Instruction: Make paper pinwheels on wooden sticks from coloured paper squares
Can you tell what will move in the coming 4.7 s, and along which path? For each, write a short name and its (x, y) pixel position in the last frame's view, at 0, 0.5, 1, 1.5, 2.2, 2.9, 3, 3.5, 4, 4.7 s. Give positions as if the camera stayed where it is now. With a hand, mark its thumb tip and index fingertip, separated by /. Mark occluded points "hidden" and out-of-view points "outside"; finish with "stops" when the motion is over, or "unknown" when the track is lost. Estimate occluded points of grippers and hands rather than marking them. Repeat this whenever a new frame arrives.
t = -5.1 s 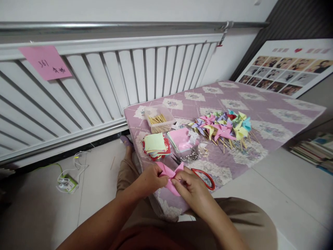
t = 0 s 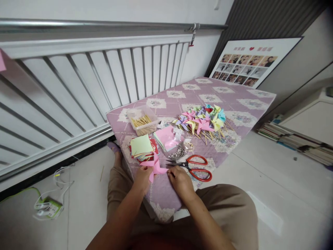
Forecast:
pink paper pinwheel: (155, 167) (156, 168) (158, 167) (157, 166) (156, 167) (156, 167) (156, 167) (158, 167) (159, 168) (161, 170)
left hand: (155, 166)/(154, 164) (156, 167)/(155, 166) (157, 170)/(157, 170) (157, 170)/(158, 171) stops
right hand: (171, 173)/(168, 176) (172, 171)/(173, 174) (165, 169)/(167, 173) (160, 171)/(158, 175) (160, 171)/(158, 175) (159, 171)/(159, 175) (159, 170)/(160, 174) (158, 171)/(163, 158) (157, 171)/(156, 171) (159, 171)/(159, 172)

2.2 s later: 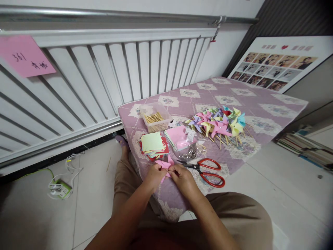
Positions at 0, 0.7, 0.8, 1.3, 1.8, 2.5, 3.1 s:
pink paper pinwheel: (167, 166) (167, 166) (167, 166) (169, 166) (171, 168) (173, 170) (173, 172)
right hand: (172, 171)/(169, 174) (171, 171)/(170, 174) (170, 170)/(171, 174) (170, 170)/(174, 158) (169, 171)/(168, 170) (171, 171)/(170, 172) (170, 173)/(169, 174)

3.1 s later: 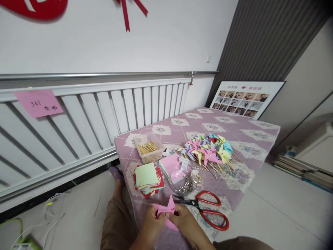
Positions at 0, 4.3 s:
pink paper pinwheel: (168, 212) (158, 197)
left hand: (163, 214)/(165, 211) (158, 197)/(159, 194)
right hand: (164, 213)/(164, 214) (182, 204)/(180, 212)

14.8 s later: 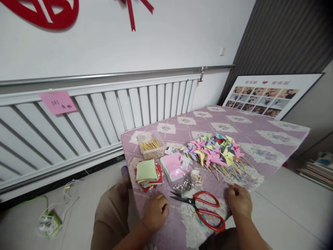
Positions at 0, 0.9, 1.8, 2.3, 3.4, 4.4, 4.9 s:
light green paper square: (146, 169) (149, 169) (147, 165) (140, 164) (164, 209) stops
left hand: (165, 207)/(168, 208) (152, 178)/(149, 168) (146, 166)/(146, 170) (141, 165)/(143, 168) (148, 205)/(154, 200) (156, 213)/(157, 198) (157, 204)/(157, 191)

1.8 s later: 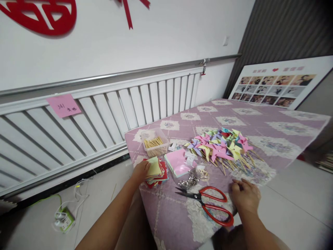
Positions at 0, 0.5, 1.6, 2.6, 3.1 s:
light green paper square: (151, 162) (144, 161) (169, 205) stops
left hand: (150, 163)/(151, 168) (145, 162)/(147, 165) (153, 201)/(159, 196) (162, 209)/(162, 194) (162, 200)/(162, 187)
right hand: (235, 183)/(232, 182) (235, 183)/(232, 183) (221, 216)/(220, 209) (176, 213)/(174, 202) (176, 213)/(174, 203)

